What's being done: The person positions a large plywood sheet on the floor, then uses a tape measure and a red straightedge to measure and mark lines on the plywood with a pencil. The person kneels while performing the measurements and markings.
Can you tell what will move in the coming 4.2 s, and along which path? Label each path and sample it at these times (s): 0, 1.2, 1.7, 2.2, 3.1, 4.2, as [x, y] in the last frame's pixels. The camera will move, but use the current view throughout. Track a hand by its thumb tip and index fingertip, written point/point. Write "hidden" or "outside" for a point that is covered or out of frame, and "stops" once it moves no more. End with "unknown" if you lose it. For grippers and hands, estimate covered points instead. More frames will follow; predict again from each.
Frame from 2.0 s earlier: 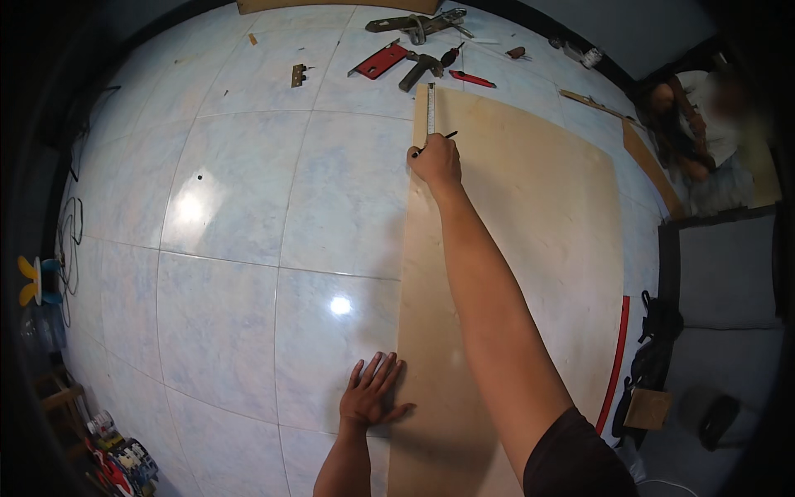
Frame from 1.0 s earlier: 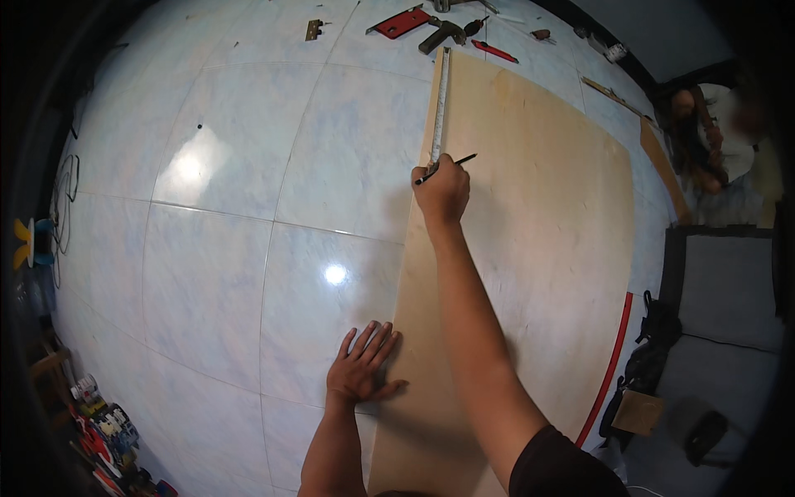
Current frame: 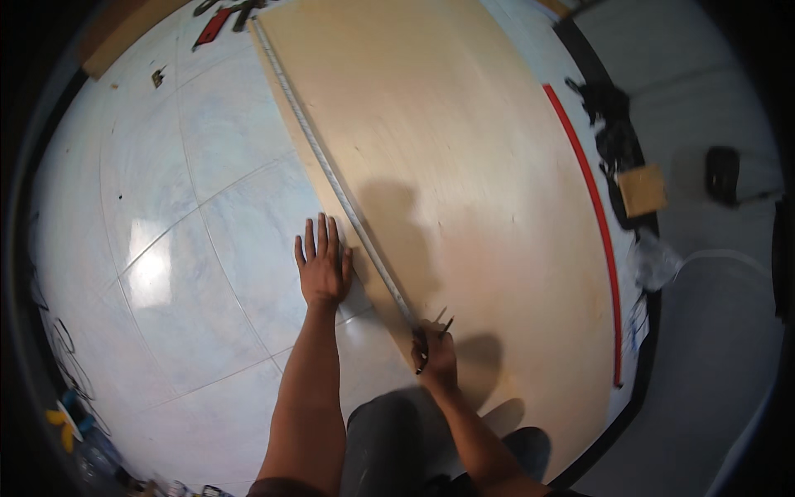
black and orange tape measure: [420, 338] [466, 415] [473, 437] [490, 462] [499, 479] [499, 477]
dark pencil: [435, 345] [466, 415] [475, 435] [493, 461] [502, 479] [503, 476]
left hand: [350, 250]/[330, 219] [404, 345]/[372, 300] [430, 368]/[418, 333] [455, 448]/[479, 423] [473, 469]/[491, 456] [480, 480]/[496, 466]
right hand: [415, 347]/[424, 326] [458, 418]/[464, 414] [469, 438]/[475, 436] [484, 463]/[492, 460] [492, 481]/[499, 479] [494, 478]/[500, 475]

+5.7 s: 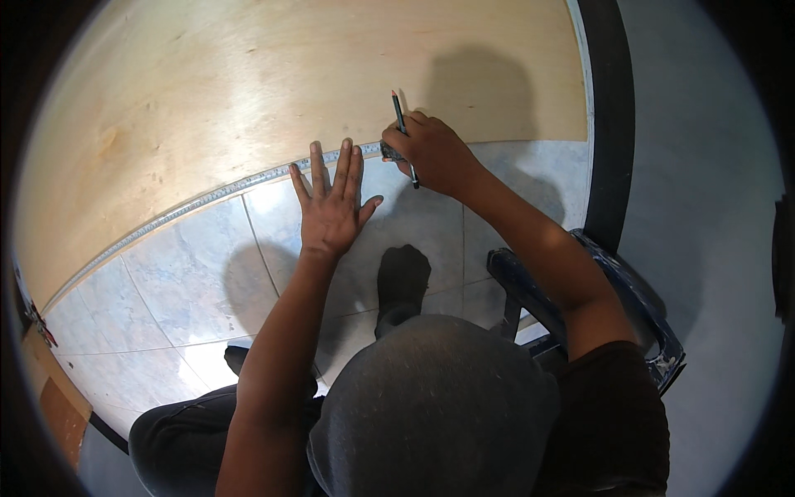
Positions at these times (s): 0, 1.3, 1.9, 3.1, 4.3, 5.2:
black and orange tape measure: [393, 149] [408, 144] stops
dark pencil: [405, 139] [424, 131] [453, 210] [375, 167] [384, 178] [386, 181]
left hand: [380, 197]/[358, 147] [422, 214]/[394, 144] [415, 215]/[396, 150] [423, 209]/[388, 143] stops
right hand: [401, 158]/[400, 147] [412, 156]/[407, 130] [455, 204]/[454, 182] [383, 188]/[384, 176] [374, 185]/[377, 177] [375, 184]/[379, 178]

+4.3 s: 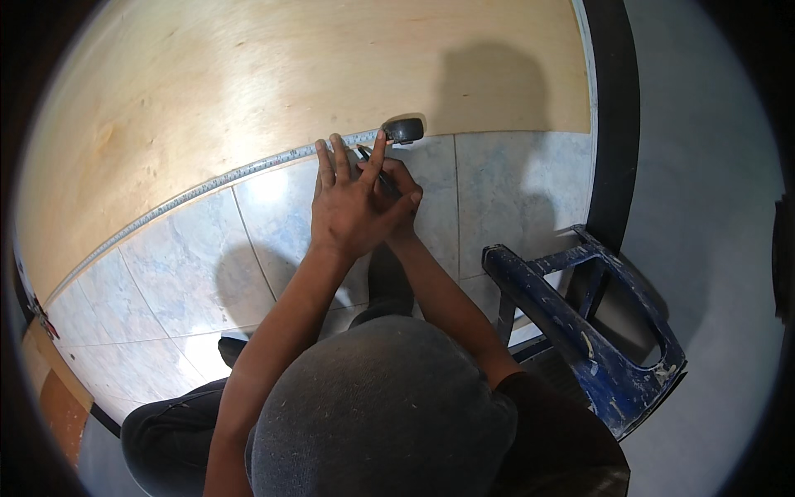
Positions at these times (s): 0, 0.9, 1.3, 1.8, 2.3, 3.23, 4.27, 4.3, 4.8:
dark pencil: [376, 169] [379, 171] [389, 181] stops

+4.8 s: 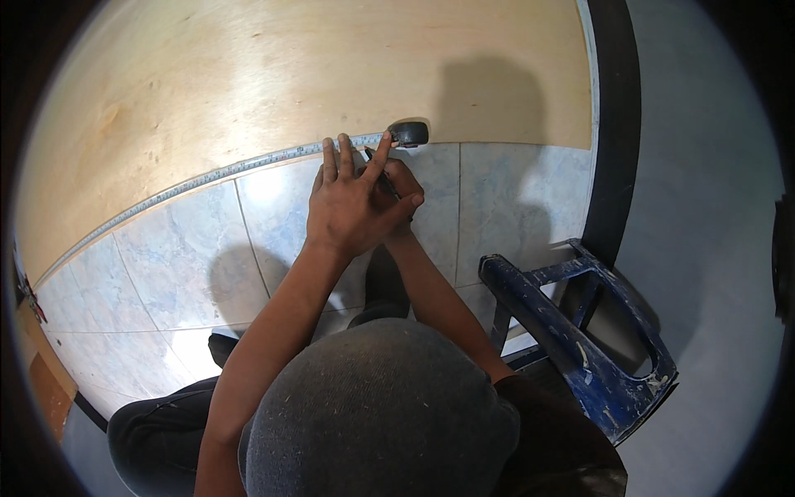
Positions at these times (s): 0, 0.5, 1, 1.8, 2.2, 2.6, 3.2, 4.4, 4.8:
black and orange tape measure: [409, 133] [409, 133] [409, 133] [238, 169] [83, 267] hidden [32, 256] outside outside
dark pencil: [389, 184] [390, 185] [453, 189] [272, 160] [103, 246] [40, 333] [63, 204] outside outside
right hand: [362, 172]/[371, 168] [362, 172]/[374, 170] [435, 162]/[438, 147] [244, 181]/[247, 158] [97, 267]/[92, 243] unknown

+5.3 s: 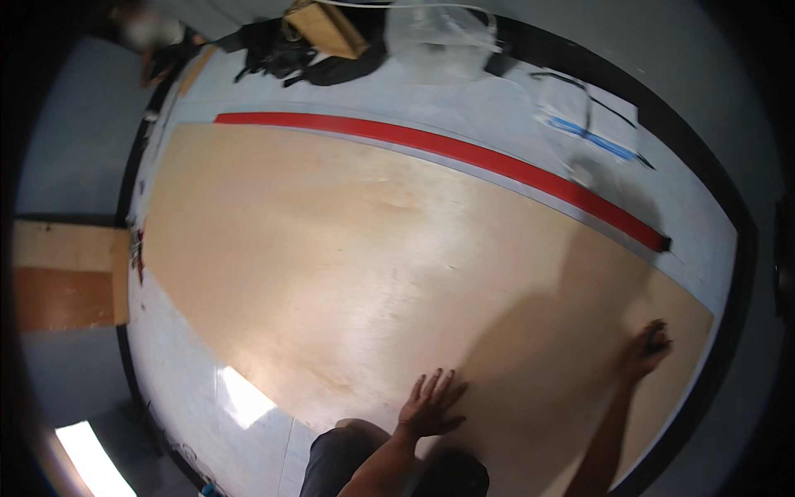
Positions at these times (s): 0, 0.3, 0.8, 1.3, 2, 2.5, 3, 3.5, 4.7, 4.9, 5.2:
black and orange tape measure: [657, 335] [709, 264] [693, 267] stops
dark pencil: [656, 349] [645, 306] [607, 215] [660, 265] outside outside outside outside outside [495, 495] [566, 439]
long red straightedge: [453, 149] [453, 149] [456, 148] [475, 163] [406, 429] [411, 480] [493, 468] [481, 430] [497, 412] [502, 392] [506, 380]
left hand: [463, 418]/[463, 383] [468, 417]/[469, 385] [468, 419]/[468, 388] [465, 420]/[465, 387] [371, 395]/[416, 373] outside outside/[492, 490] [469, 488]/[468, 484] [590, 330]/[588, 268] [617, 288]/[623, 225] [612, 286]/[618, 228]
right hand: [655, 340]/[658, 329] [692, 251]/[701, 252] [596, 212]/[601, 187] [638, 258]/[652, 227] outside outside outside outside outside [508, 489]/[529, 488] [581, 435]/[591, 435]

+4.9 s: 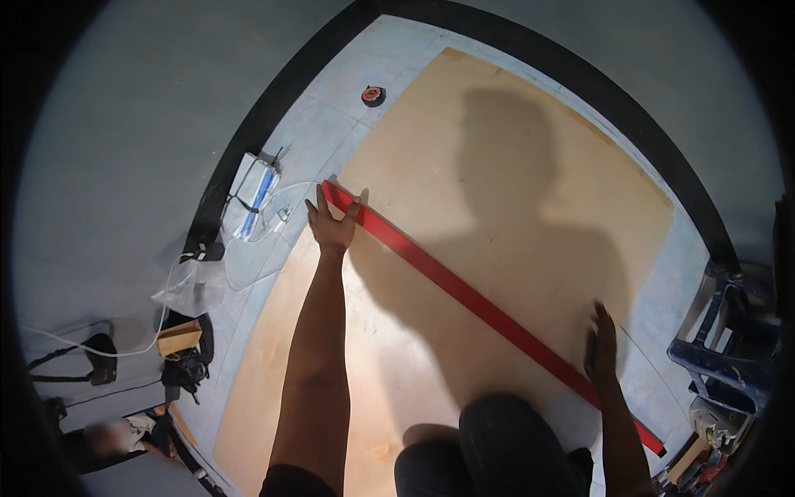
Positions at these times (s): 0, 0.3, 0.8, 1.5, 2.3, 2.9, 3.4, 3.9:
dark pencil: [591, 350] [536, 258] [533, 264] [535, 265] [534, 262] [524, 254] [529, 246] [593, 309]
long red straightedge: [484, 308] [461, 292] [443, 283] [443, 283] [451, 291] [494, 312] [538, 348] [558, 365]
left hand: [360, 200]/[314, 190] [366, 200]/[319, 192] [360, 207]/[315, 198] [360, 209]/[317, 199] [361, 203]/[317, 197] [428, 247]/[369, 217] [531, 339]/[470, 283] [527, 340]/[483, 284]
right hand: [595, 331]/[600, 306] [537, 237]/[545, 221] [537, 243]/[546, 225] [538, 244]/[545, 227] [533, 241]/[543, 225] [526, 233]/[538, 219] [520, 234]/[536, 215] [582, 298]/[591, 277]

